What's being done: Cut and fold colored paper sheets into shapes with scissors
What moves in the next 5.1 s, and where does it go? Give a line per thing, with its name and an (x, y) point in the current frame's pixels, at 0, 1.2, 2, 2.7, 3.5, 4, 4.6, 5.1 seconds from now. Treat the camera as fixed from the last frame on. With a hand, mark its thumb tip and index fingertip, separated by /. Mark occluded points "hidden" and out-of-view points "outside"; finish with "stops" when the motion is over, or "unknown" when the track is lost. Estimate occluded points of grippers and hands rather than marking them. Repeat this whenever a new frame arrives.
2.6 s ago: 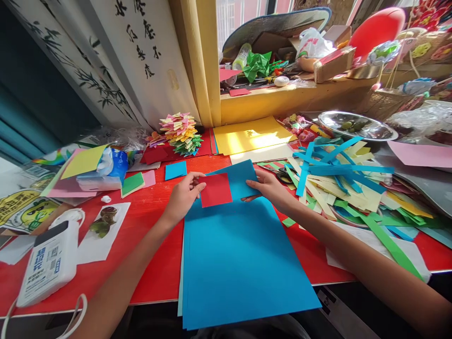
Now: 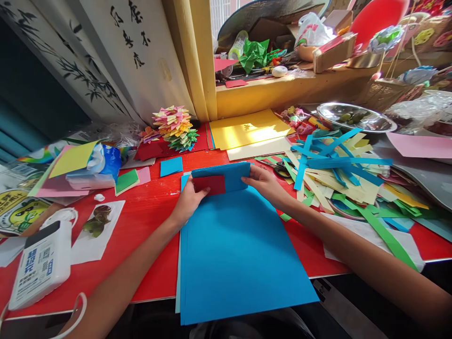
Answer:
small red paper square: (210, 185) (211, 183) (211, 183) (208, 181) (209, 179) (203, 177) (201, 175) (200, 175)
small blue paper rectangle: (227, 176) (228, 175) (228, 174) (225, 169) (227, 169) (221, 165) (218, 163) (216, 163)
black-handled scissors: (280, 169) (280, 169) (280, 169) (280, 169) (280, 169) (276, 167) (274, 157) (299, 131)
left hand: (212, 186)/(206, 176) (215, 183)/(204, 180) (214, 184)/(202, 185) (210, 183)/(201, 175) (220, 189)/(222, 199) (214, 183)/(217, 190) (211, 182)/(215, 186) (210, 181)/(214, 188)
right hand: (241, 179)/(235, 174) (236, 183)/(234, 181) (236, 183)/(236, 181) (231, 188)/(231, 192) (231, 187)/(231, 193) (283, 168)/(282, 171) (276, 162)/(275, 150) (291, 134)/(290, 128)

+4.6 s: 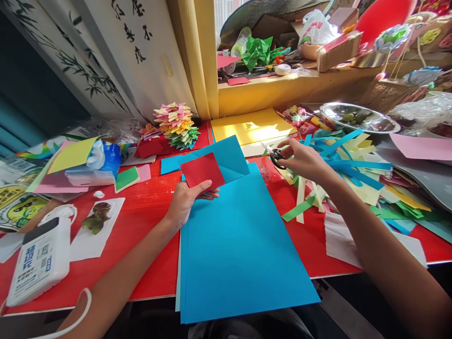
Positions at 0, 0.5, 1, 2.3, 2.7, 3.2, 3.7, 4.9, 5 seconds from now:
small red paper square: (203, 173) (201, 173) (181, 163) (200, 174) (200, 175) (201, 175) (202, 174) (209, 180) (209, 180)
small blue paper rectangle: (220, 161) (218, 161) (195, 146) (216, 157) (216, 158) (217, 159) (217, 157) (226, 165) (226, 165)
black-handled scissors: (276, 156) (302, 131) (249, 184) (238, 197) stops
left hand: (212, 180)/(216, 185) (211, 180)/(215, 186) (193, 171)/(198, 173) (212, 183)/(216, 189) (212, 182)/(216, 192) (213, 184)/(217, 194) (215, 185)/(219, 192) (221, 189)/(226, 193) (220, 189)/(226, 193)
right hand: (277, 161)/(277, 149) (294, 133)/(293, 127) (240, 191)/(239, 189) (227, 206)/(227, 205) (227, 206)/(232, 210) (226, 204)/(234, 210) (227, 204)/(233, 210) (231, 202)/(237, 210) (232, 204)/(238, 210)

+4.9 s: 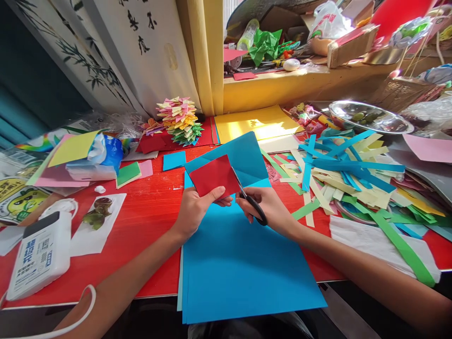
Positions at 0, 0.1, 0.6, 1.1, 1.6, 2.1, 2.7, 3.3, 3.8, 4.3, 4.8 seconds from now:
small red paper square: (214, 177) (215, 177) (216, 179) (217, 181) (218, 181) (212, 177) (201, 169) (209, 175) (216, 180) (209, 176) (218, 184)
small blue paper rectangle: (232, 162) (233, 162) (234, 163) (235, 165) (234, 166) (229, 163) (216, 158) (226, 163) (234, 168) (225, 164) (235, 169)
black-handled scissors: (246, 197) (246, 197) (246, 197) (246, 198) (247, 197) (244, 195) (276, 182) (254, 193) (249, 194) (244, 198) (248, 200)
left hand: (226, 187)/(231, 192) (226, 187)/(231, 191) (226, 189)/(229, 203) (227, 191)/(227, 207) (227, 190)/(224, 210) (222, 186)/(219, 205) (211, 178)/(209, 197) (218, 185)/(210, 200) (227, 190)/(226, 205) (220, 185)/(223, 202) (227, 192)/(229, 211)
right hand: (236, 201)/(243, 209) (237, 203)/(243, 209) (237, 202)/(243, 208) (236, 201)/(249, 211) (233, 201)/(251, 211) (230, 203)/(238, 208) (271, 189)/(262, 204) (244, 197)/(245, 211) (234, 194)/(243, 212) (233, 199)/(232, 217) (232, 201)/(243, 227)

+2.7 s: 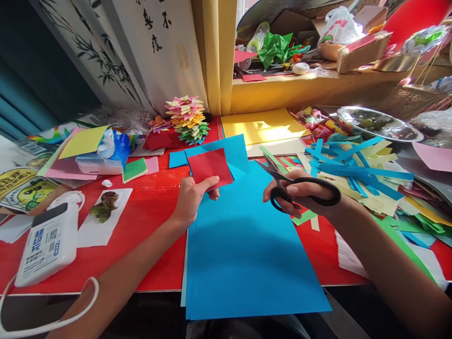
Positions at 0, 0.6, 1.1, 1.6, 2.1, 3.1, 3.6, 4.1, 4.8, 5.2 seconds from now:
small red paper square: (210, 168) (218, 174) (224, 179) (218, 175) (226, 183) stops
small blue paper rectangle: (225, 157) (236, 163) (243, 168) (234, 163) (243, 169) (245, 169) (248, 169) stops
black-handled scissors: (286, 183) (262, 193) (257, 194) (251, 198) (257, 200) (256, 196) (259, 194) stops
left hand: (220, 177)/(216, 195) (226, 183)/(217, 198) (234, 189)/(233, 204) (228, 184)/(230, 201) (235, 191)/(236, 210) (238, 191)/(236, 210) (241, 193)/(237, 211) (241, 192)/(236, 210) (241, 193)/(236, 208) (238, 192)/(233, 207)
right hand: (282, 190)/(270, 205) (253, 197)/(252, 211) (242, 193)/(249, 212) (242, 198)/(238, 217) (242, 200)/(250, 226) (244, 194)/(246, 216) (243, 192)/(250, 210) (245, 193)/(250, 208) (244, 194)/(251, 210) (244, 197)/(254, 209)

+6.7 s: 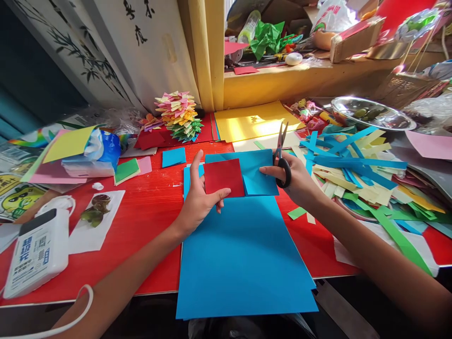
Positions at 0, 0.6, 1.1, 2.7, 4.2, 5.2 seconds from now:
small red paper square: (224, 178) (225, 179) (225, 179) hidden (222, 178) (230, 185)
small blue paper rectangle: (244, 173) (246, 172) (246, 172) (246, 172) (244, 172) (251, 183)
left hand: (234, 188)/(208, 154) (235, 190)/(226, 163) (233, 191)/(227, 160) unknown
right hand: (262, 171)/(264, 162) (265, 170)/(267, 162) (264, 169)/(265, 161) (263, 172)/(259, 155) (263, 172)/(262, 153) (263, 165)/(266, 146)

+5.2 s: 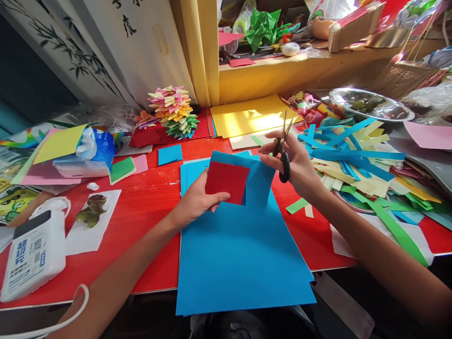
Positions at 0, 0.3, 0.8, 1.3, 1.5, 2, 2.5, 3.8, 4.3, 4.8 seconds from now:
small red paper square: (227, 182) (229, 187) (227, 179) (226, 176) (226, 177) (226, 177) (226, 176) (207, 169) (217, 177) (218, 177)
small blue paper rectangle: (248, 179) (248, 185) (245, 184) (244, 183) (244, 183) (244, 182) (244, 183) (227, 158) (236, 161) (236, 161)
black-handled scissors: (282, 151) (264, 163) (264, 161) (263, 160) (264, 160) (265, 160) (265, 161) (246, 187) stops
left hand: (234, 194)/(227, 172) (235, 199)/(230, 179) (231, 189)/(223, 174) (228, 187)/(220, 156) (227, 188)/(219, 156) (226, 185)/(218, 155) (224, 181)/(221, 165) (212, 171)/(206, 176) (220, 180)/(209, 195) (222, 180)/(211, 196)
right hand: (260, 160)/(263, 141) (250, 179)/(247, 163) (251, 177)/(250, 159) (251, 176)/(250, 160) (251, 176)/(250, 160) (251, 176)/(249, 158) (251, 177)/(250, 158) (232, 194)/(240, 205) (231, 187)/(243, 203) (230, 190)/(245, 202)

